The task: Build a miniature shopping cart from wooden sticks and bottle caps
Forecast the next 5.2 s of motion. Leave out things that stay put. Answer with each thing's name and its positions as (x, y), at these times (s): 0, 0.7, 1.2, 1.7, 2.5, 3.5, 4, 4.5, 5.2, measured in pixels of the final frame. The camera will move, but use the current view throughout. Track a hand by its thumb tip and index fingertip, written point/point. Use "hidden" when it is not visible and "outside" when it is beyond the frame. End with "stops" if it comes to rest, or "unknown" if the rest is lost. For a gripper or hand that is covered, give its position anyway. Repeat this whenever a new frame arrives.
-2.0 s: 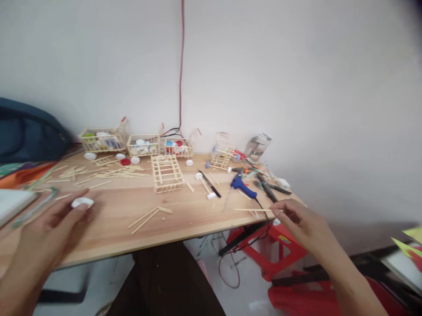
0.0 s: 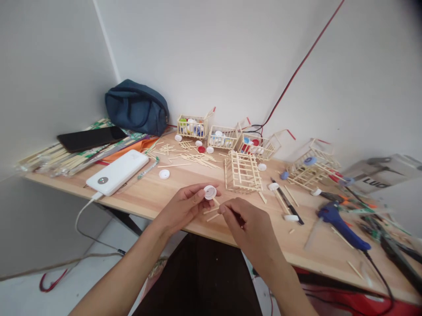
white bottle cap: (210, 191) (210, 192) (211, 192) (212, 194) (220, 206) (211, 196) (213, 198) (215, 204) (217, 209)
wooden axle stick: (223, 209) (215, 202) (215, 198) (228, 226) hidden (215, 201) (215, 208) hidden hidden
left hand: (207, 193)/(216, 187) (209, 193)/(218, 189) (211, 194)/(217, 189) (211, 199)/(216, 187) (221, 217)/(222, 198) (209, 198)/(216, 192) (213, 205)/(218, 193) (216, 211)/(217, 197) (219, 220)/(219, 204)
right hand: (224, 207)/(221, 216) (220, 202)/(217, 209) (218, 202)/(216, 212) (217, 202)/(214, 217) (223, 213)/(219, 223) (218, 206)/(217, 219) (216, 206)/(218, 222) (220, 212)/(219, 225) (224, 218)/(221, 228)

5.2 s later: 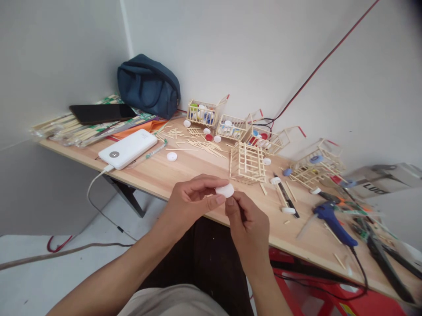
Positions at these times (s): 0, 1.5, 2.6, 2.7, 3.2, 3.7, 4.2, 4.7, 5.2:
white bottle cap: (225, 190) (221, 183) (217, 182) (218, 183) (222, 185) (220, 191) (222, 193) (252, 188) (307, 185)
white bottle cap: (172, 156) (172, 156) (172, 156) (172, 156) (172, 156) (172, 156) (172, 156) (172, 156) (201, 182)
wooden axle stick: hidden (236, 217) (233, 214) (233, 215) hidden hidden hidden (248, 218) (267, 203)
left hand: (227, 198)/(228, 185) (221, 185)/(222, 181) (216, 189)/(216, 181) (216, 189)/(217, 181) (207, 179)/(212, 169) (219, 195)/(221, 184) (220, 198)/(221, 187) (178, 164)/(176, 148) (200, 188)/(204, 177)
right hand: (229, 199)/(225, 208) (224, 189)/(216, 198) (221, 187)/(215, 197) (222, 187)/(216, 197) (228, 192)/(219, 198) (224, 199)/(217, 201) (222, 198)/(219, 213) (250, 194)/(240, 203) (287, 189)/(271, 191)

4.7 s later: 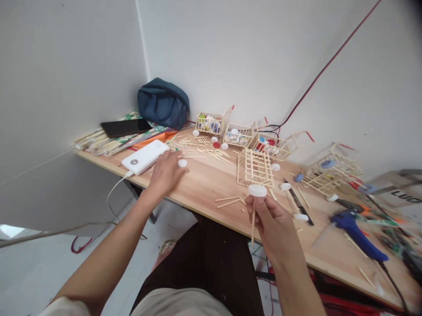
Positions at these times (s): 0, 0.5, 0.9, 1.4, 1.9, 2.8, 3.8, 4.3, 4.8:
white bottle cap: (257, 190) (306, 185) (326, 204) (309, 203) (310, 212) (304, 233) (260, 269) (258, 282) (253, 287)
white bottle cap: (183, 162) (209, 185) (235, 210) (242, 215) (240, 216) (241, 217) (233, 210) (237, 211) (242, 222)
wooden axle stick: (254, 219) (270, 203) (277, 208) (274, 208) (273, 213) (265, 224) (245, 235) (245, 245) (241, 233)
left hand: (188, 169)/(186, 154) (208, 191)/(212, 181) (238, 220)/(243, 207) (245, 226)/(249, 211) (245, 227)/(250, 213) (249, 231)/(246, 215) (234, 199)/(248, 212) (238, 205)/(248, 215) (241, 220)/(250, 221)
right hand: (255, 196)/(246, 205) (288, 190)/(274, 192) (302, 199)/(274, 208) (290, 203)/(265, 209) (287, 206)/(265, 213) (272, 224)/(259, 221) (247, 238)/(236, 234) (239, 233)/(239, 232) (240, 235)/(238, 252)

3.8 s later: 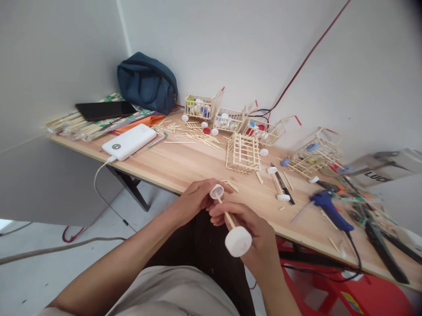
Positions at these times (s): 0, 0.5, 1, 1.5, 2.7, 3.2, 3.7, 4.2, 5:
white bottle cap: (238, 241) (236, 254) (233, 258) (227, 255) (233, 242) (231, 240) (230, 237) (237, 235) (250, 202)
white bottle cap: (217, 191) (221, 192) (225, 202) (227, 202) (223, 199) (223, 197) (222, 197) (222, 188) (215, 175)
wooden axle stick: (226, 213) (227, 222) (224, 213) hidden hidden hidden hidden (230, 215) (232, 189)
left hand: (218, 180)/(232, 193) (221, 186)/(232, 196) (224, 200)/(234, 201) (227, 200)/(232, 208) (224, 203)/(229, 190) (222, 202)/(223, 194) (223, 200)/(223, 194) (226, 189)/(225, 181) (218, 177)/(216, 171)
right hand: (228, 216)/(218, 213) (221, 212)/(223, 211) (223, 214)/(221, 230) (222, 213)/(222, 232) (226, 210)/(222, 218) (228, 209)/(223, 216) (225, 206)/(222, 219) (221, 200)/(218, 208) (245, 205)/(246, 195)

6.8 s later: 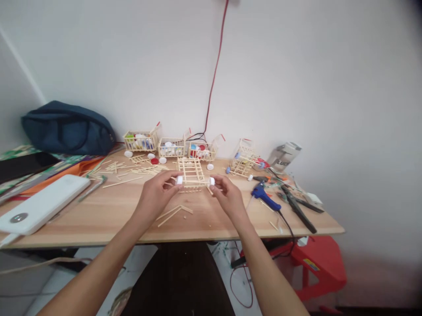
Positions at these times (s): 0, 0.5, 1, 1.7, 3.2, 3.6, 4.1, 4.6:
white bottle cap: (212, 182) (211, 177) (212, 200) (205, 202) hidden hidden hidden hidden
white bottle cap: (179, 181) (179, 176) (179, 198) (176, 197) (181, 196) stops
wooden axle stick: (195, 182) (196, 177) (196, 198) (190, 198) stops
V-shaped wooden stick piece: (175, 208) (175, 208) (175, 208) (175, 208) (175, 208) (178, 205) (179, 200) (191, 209)
left hand: (185, 185)/(185, 176) (183, 181)/(183, 172) (182, 202)/(183, 193) (165, 212)/(164, 214) (165, 209)/(167, 213) (164, 205)/(166, 211) (158, 207)/(160, 210) (174, 221)/(173, 224)
right hand: (213, 187)/(212, 178) (212, 182)/(211, 173) (214, 204)/(212, 194) (206, 205)/(207, 200) (194, 207)/(191, 203) (185, 204)/(183, 205) (185, 200)/(183, 198) (192, 209)/(195, 201)

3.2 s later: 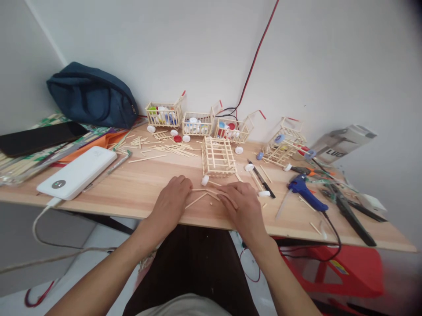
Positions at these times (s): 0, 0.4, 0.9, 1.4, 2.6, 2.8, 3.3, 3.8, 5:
V-shaped wooden stick piece: (203, 190) (201, 188) (204, 186) (218, 198) (218, 176) (214, 177) (216, 178) (215, 176) (248, 179)
left hand: (188, 192)/(190, 196) (188, 188)/(189, 194) (183, 191)/(185, 195) (201, 209)/(200, 212) (206, 184)/(209, 180) (206, 184)/(210, 179) (207, 184)/(216, 178) (210, 185)/(213, 180) (208, 172)/(209, 164)
right hand: (221, 194)/(217, 190) (210, 189)/(207, 189) (214, 188)/(211, 184) (222, 199)/(224, 189) (225, 178)/(223, 181) (223, 177)/(221, 180) (224, 178)/(220, 181) (220, 177)/(218, 179) (256, 177)/(251, 180)

